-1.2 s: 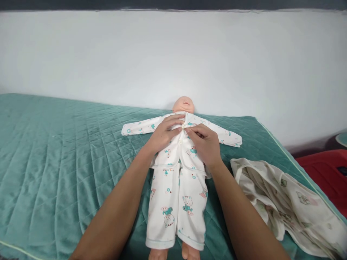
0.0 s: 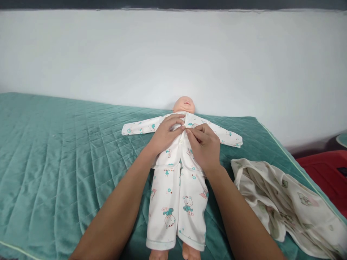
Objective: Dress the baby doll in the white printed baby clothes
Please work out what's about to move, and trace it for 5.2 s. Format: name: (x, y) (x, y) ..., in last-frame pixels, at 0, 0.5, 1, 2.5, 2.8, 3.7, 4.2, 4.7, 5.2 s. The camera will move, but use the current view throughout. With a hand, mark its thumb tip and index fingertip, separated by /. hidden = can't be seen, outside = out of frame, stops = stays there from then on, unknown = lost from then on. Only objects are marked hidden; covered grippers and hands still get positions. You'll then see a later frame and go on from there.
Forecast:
left hand: (185, 126)/(186, 127) (187, 130)/(191, 132) (178, 139)/(180, 140) (182, 144)/(181, 146) (183, 145)/(182, 145) (182, 147)/(179, 150) (183, 147)/(180, 149) (183, 148)/(181, 142) (183, 145)/(182, 146)
right hand: (190, 130)/(185, 136) (197, 132)/(191, 138) (193, 144)/(186, 144) (189, 145)/(183, 145) stops

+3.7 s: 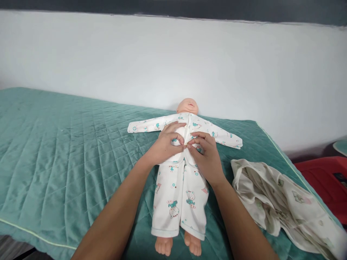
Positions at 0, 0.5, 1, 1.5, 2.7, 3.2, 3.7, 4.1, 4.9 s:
white printed baby shirt: (186, 136) (186, 137) (187, 137) (186, 137) (186, 136) (187, 137) (186, 136) (167, 135) (156, 138)
left hand: (186, 146)/(183, 148) (187, 145)/(184, 147) (187, 146)/(185, 141) (187, 144)/(186, 144) (184, 144)/(184, 147) (185, 144)/(188, 141) (182, 142)/(184, 144) (164, 123)/(160, 124) (145, 130)/(148, 124)
right hand: (189, 145)/(188, 145) (191, 145)/(188, 146) (192, 144)/(189, 145) (191, 144)/(188, 143) (191, 145)/(189, 145) (191, 145)/(188, 146) (182, 150)/(188, 149) (191, 142)/(195, 144) (228, 134)/(230, 133)

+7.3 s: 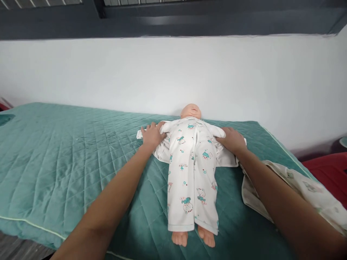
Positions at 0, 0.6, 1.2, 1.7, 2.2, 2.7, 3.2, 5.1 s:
baby doll: (192, 152) (193, 153) (197, 150) (204, 150) (200, 151) (197, 151) (193, 152) (188, 154)
white printed baby shirt: (164, 148) (165, 150) (168, 150) (171, 148) (168, 148) (167, 148) (163, 148) (217, 155)
left hand: (164, 133)/(164, 124) (166, 133)/(164, 123) (163, 134)/(162, 124) (160, 135)/(156, 131) (152, 129)/(152, 123) (154, 132)/(154, 129) (154, 136)/(155, 127) (213, 140)/(215, 137)
right hand: (217, 137)/(219, 131) (168, 130)/(166, 124) (170, 132)/(167, 127) (180, 126)/(178, 124) (171, 130)/(169, 126) (191, 120)/(188, 118) (220, 132)/(215, 127) (224, 133)/(221, 132)

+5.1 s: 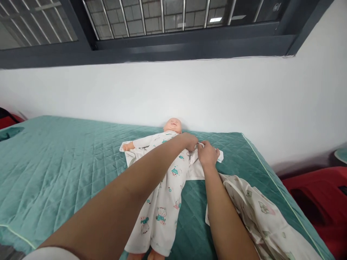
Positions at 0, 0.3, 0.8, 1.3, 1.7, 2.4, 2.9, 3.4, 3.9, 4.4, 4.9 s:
baby doll: (167, 165) (165, 164) (159, 157) (158, 161) (161, 166) stops
white printed baby shirt: (195, 166) (194, 164) (191, 160) (192, 160) (195, 163) (200, 164) stops
white printed baby pants: (162, 196) (162, 196) (162, 196) (162, 196) (162, 196) (152, 183) (153, 184) (151, 191) (149, 202) (149, 205) (150, 206)
left hand: (189, 151)/(194, 148) (186, 148)/(189, 147) (179, 139)/(184, 136) (181, 143)/(185, 140) (185, 148)/(189, 143) (159, 138)/(159, 133) (161, 139)/(160, 138) (163, 142)/(160, 144) (155, 148)/(152, 157) (142, 158)/(143, 164) (141, 157)/(142, 164)
right hand: (200, 144)/(200, 144) (204, 145)/(202, 143) (209, 146)/(206, 142) (208, 145)/(211, 142) (212, 144)/(217, 143) (166, 144)/(169, 136) (160, 150)/(168, 136) (162, 153)/(166, 142) (168, 156)/(166, 157) (170, 164)/(166, 165) (169, 173)/(168, 173)

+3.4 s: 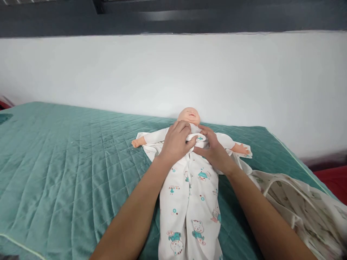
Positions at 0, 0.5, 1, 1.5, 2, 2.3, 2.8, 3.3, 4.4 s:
white printed baby pants: (190, 194) (189, 225) (189, 238) (191, 241) (192, 238) (193, 239) (193, 246) (191, 245) (194, 224)
left hand: (196, 135)/(191, 138) (188, 142)/(181, 153) (171, 154)/(170, 160) (168, 152)/(167, 160) (167, 153)/(166, 158) (168, 153)/(166, 162) (170, 163)/(166, 177) (167, 159)/(167, 169) (165, 163)/(170, 163)
right hand: (194, 148)/(198, 136) (201, 151)/(201, 153) (206, 161)/(203, 162) (207, 173)/(206, 172) (204, 170)/(209, 170) (204, 169)/(213, 171) (205, 168)/(209, 164) (198, 177)/(208, 175) (203, 183)/(203, 161)

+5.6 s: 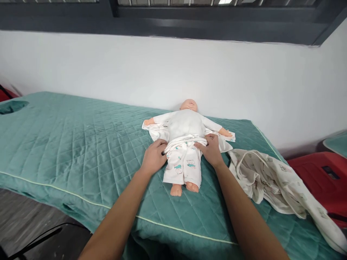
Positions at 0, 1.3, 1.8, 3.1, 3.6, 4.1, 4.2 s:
white printed baby pants: (183, 161) (182, 166) (180, 169) (182, 173) (178, 244) hidden hidden
left hand: (165, 151)/(169, 150) (162, 167)/(167, 164) (162, 168)/(167, 167) (178, 191)/(177, 166) (156, 244)/(164, 224) unknown
right hand: (194, 142)/(202, 140) (194, 152)/(196, 151) (191, 164)/(194, 169) (186, 187)/(194, 181) (193, 223)/(208, 227) unknown

